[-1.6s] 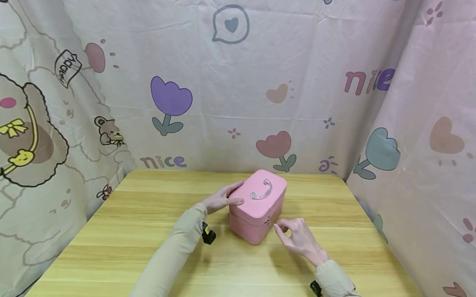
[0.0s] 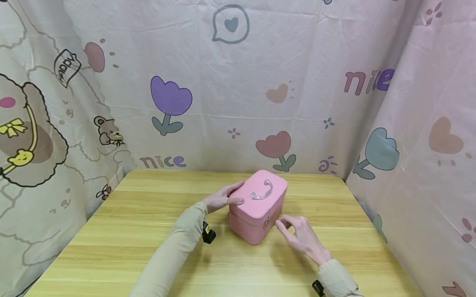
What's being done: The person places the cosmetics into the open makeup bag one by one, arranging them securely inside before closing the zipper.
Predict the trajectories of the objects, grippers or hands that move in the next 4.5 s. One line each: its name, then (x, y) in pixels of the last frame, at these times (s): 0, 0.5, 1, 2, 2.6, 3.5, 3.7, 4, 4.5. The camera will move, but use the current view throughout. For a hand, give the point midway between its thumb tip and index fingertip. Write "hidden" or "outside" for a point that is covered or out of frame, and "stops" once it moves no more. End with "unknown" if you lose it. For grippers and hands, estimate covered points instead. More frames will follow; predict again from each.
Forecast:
pink makeup bag: (257, 206) (257, 206) (257, 207) (251, 206) (250, 206) (248, 205) (247, 205) stops
right hand: (273, 227) (274, 210) (273, 209) (264, 205) (262, 204) (266, 202) (268, 204) (269, 204) (270, 201)

